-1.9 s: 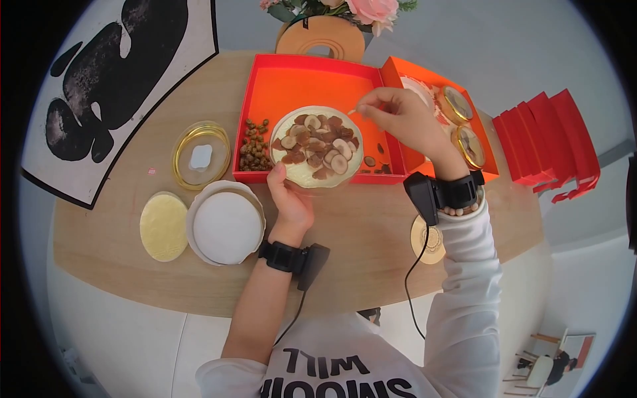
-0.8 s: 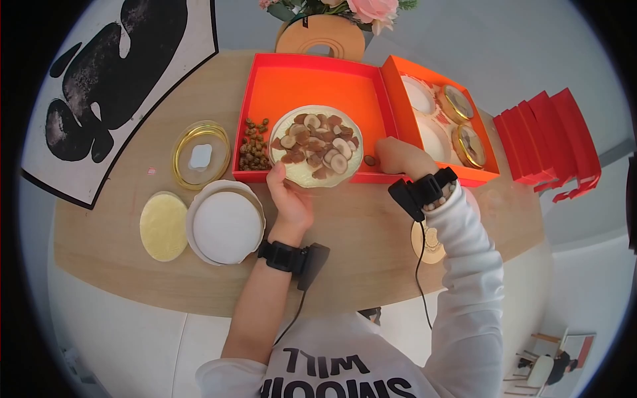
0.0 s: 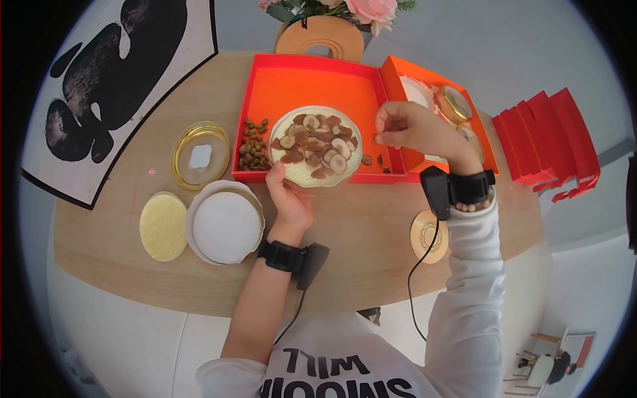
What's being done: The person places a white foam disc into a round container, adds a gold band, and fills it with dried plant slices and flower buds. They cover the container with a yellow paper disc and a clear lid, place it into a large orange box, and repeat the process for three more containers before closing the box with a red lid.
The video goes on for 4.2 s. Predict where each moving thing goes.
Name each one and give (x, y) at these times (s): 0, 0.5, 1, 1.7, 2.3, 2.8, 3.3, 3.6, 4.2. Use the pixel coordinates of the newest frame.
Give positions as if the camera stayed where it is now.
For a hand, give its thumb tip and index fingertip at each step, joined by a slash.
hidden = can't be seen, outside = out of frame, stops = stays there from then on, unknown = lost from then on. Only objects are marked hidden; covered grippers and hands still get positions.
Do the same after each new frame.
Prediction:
round brown dried plant slice: (366, 159) (366, 159) hidden hidden hidden (361, 110) hidden hidden hidden
left hand: (272, 161)/(289, 139) (268, 162)/(285, 140) (264, 167)/(276, 142) (266, 166)/(279, 142) unknown
right hand: (382, 140)/(381, 133) (363, 91)/(363, 86) (358, 153)/(353, 149) (376, 164)/(379, 159) (382, 166)/(383, 164) (362, 125)/(366, 122) (363, 118)/(363, 112) (374, 164)/(368, 163) (363, 165)/(357, 167)

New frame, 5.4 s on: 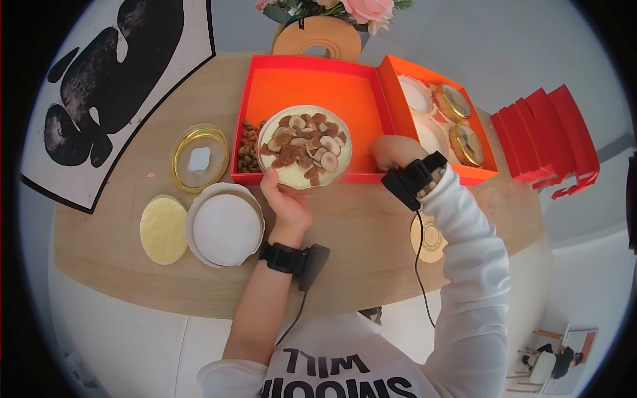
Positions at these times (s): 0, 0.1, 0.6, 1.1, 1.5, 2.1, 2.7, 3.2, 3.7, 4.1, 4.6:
right hand: (388, 168)/(386, 162) (385, 159)/(383, 153) (340, 118)/(341, 117) (383, 168)/(386, 165) (380, 169)/(383, 169) (363, 164)/(377, 174) (363, 165)/(361, 166) (365, 168)/(377, 171) (371, 133)/(368, 134) (372, 141)/(388, 149) (363, 188)/(390, 180)

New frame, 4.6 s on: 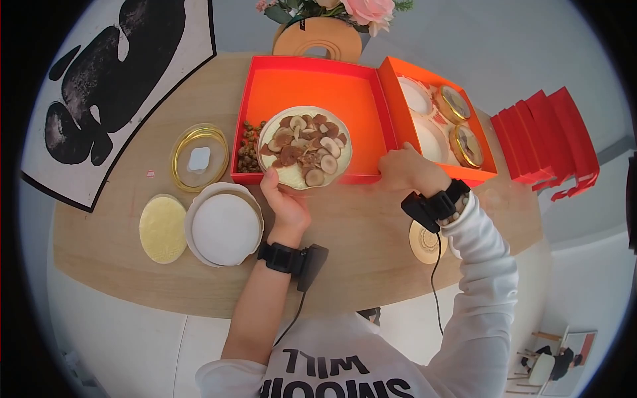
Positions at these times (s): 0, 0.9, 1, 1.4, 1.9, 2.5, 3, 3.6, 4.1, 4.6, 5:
right hand: (363, 189)/(389, 181) (382, 169)/(388, 169) (378, 173)/(386, 173) (396, 181)/(386, 175) (389, 178)/(378, 169) (353, 132)/(349, 121) (343, 162)/(342, 163) (358, 162)/(370, 167) (382, 154)/(377, 152) (257, 264)/(249, 257) (235, 241)/(225, 232)

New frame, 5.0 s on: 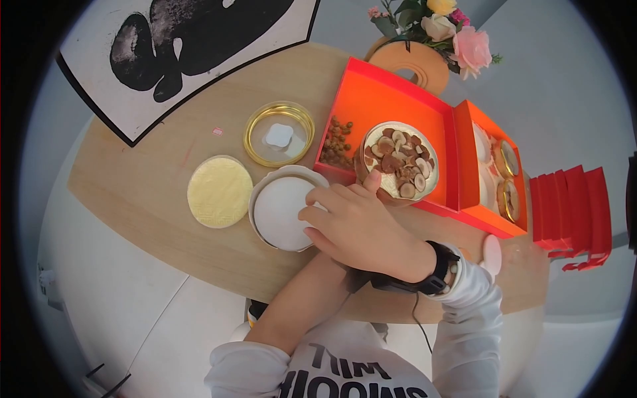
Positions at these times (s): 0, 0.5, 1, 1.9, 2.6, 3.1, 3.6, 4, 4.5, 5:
round container of dried plant slices: (397, 163) (399, 163) (398, 163) (399, 163) (398, 164) (397, 165) (410, 172) (422, 177) (498, 163) (515, 164)
clear lid with silver rim: (279, 134) (279, 134) (280, 129) (423, 155) (406, 161) (401, 160) (408, 171) (416, 176) (500, 162) (518, 158)
left hand: (354, 185)/(377, 178) (356, 192)/(377, 183) (353, 195)/(372, 184) (362, 167)/(371, 150) (354, 163)/(374, 151) (352, 163)/(376, 149) (373, 176)/(383, 155) (395, 184)/(397, 158) (394, 168)/(409, 148) (400, 164)/(416, 152)
right hand: (317, 229)/(312, 218) (276, 174)/(275, 169) (271, 163)/(270, 161) (475, 154)/(456, 149) (398, 198)/(424, 137) (392, 199)/(414, 140) (439, 138)/(421, 141) (447, 146)/(432, 155) (529, 163)/(511, 155) (534, 174)/(520, 164)

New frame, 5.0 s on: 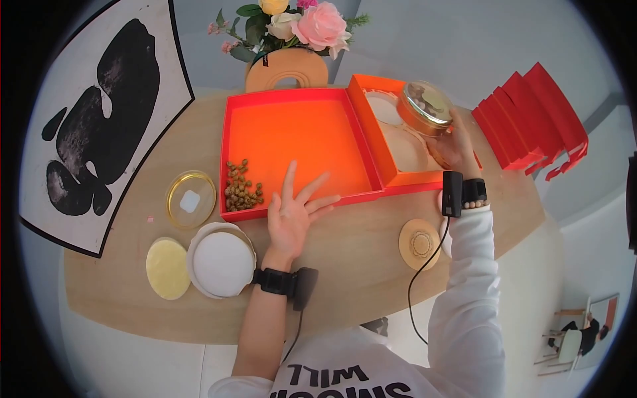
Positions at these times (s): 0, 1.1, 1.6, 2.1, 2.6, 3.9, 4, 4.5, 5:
round container of dried plant slices: (424, 110) (386, 103) stops
clear lid with silver rim: (427, 102) (387, 97) (385, 98) (386, 97) stops
white foam disc: hidden hidden hidden hidden hidden (402, 141) (402, 146) (402, 151) (408, 156)
left hand: (269, 188)/(296, 162) (282, 190)/(305, 164) (284, 191)/(304, 165) (285, 192)/(304, 166) (286, 191)/(307, 166) (290, 189)/(313, 167) stops
right hand: (451, 109)/(433, 108) (396, 103)/(405, 109) (382, 112)/(379, 104) (376, 116)/(382, 88) (381, 112)/(387, 93) (415, 154)/(409, 139) (403, 160)/(397, 152) (393, 165)/(387, 157) (413, 154)/(410, 136)

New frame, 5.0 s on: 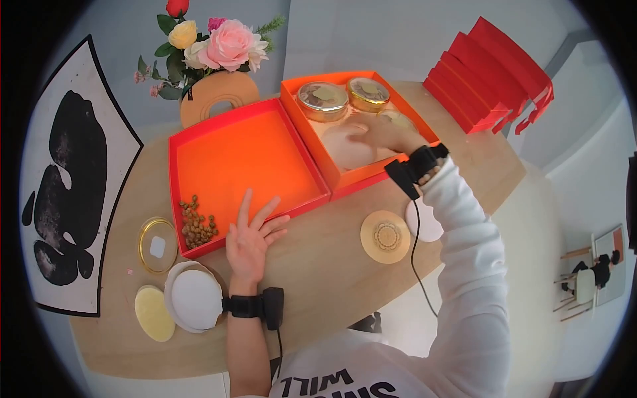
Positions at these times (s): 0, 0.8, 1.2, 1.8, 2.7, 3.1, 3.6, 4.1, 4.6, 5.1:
filled round container with gold-rimmed lid: (397, 126) (395, 126) (394, 126) (394, 124) (396, 126) (403, 122) (407, 120) (406, 118) (412, 93) (357, 124)
right hand: (353, 147)/(348, 128) (380, 144)/(393, 113) (378, 141)/(394, 113) (379, 139)/(395, 111) (376, 142)/(393, 112) (377, 139)/(396, 113) (379, 137)/(398, 111) (381, 138)/(399, 110) (390, 120)/(404, 84) (340, 154)/(342, 111)

